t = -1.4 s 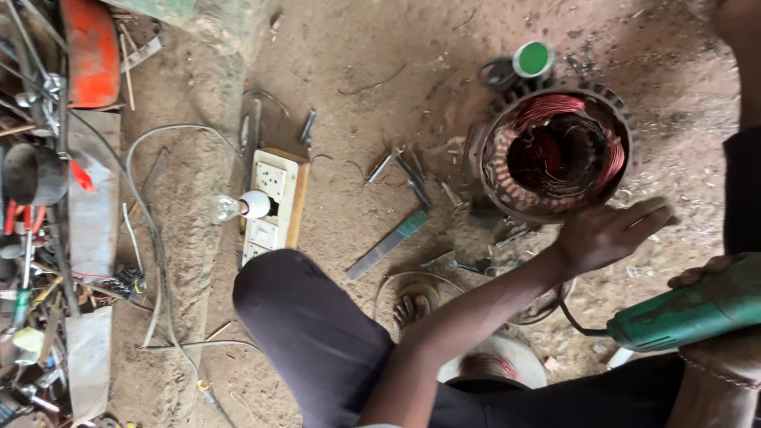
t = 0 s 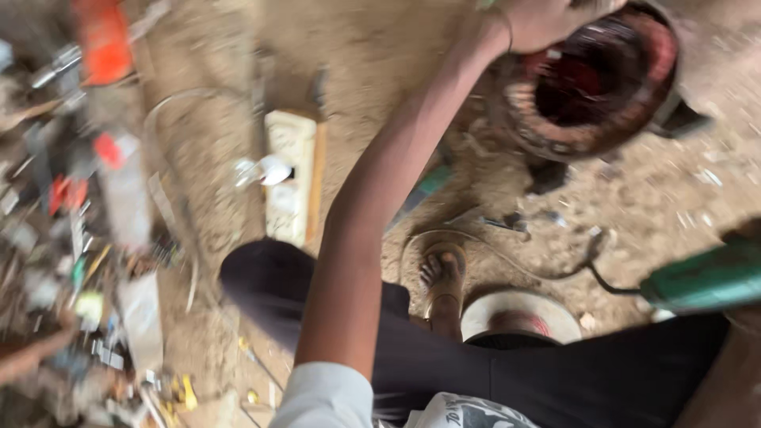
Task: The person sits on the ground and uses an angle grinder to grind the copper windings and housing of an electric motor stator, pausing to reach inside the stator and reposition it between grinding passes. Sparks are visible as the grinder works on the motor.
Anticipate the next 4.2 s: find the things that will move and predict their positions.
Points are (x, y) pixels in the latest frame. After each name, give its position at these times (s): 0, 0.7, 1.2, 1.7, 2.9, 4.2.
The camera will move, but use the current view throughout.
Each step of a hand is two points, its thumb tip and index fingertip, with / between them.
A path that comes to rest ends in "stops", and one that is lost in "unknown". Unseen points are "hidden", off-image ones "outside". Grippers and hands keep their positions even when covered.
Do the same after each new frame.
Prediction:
green angle grinder: (716, 279) (698, 256) (686, 240) (744, 210) (690, 209) (690, 201)
motor stator with copper windings: (589, 81) (573, 84) stops
left hand: (592, 0)/outside (399, 120)/(360, 124) (390, 136)/(381, 133) (464, 116)/(459, 111) (399, 141)/(392, 125) (552, 78)/(555, 68)

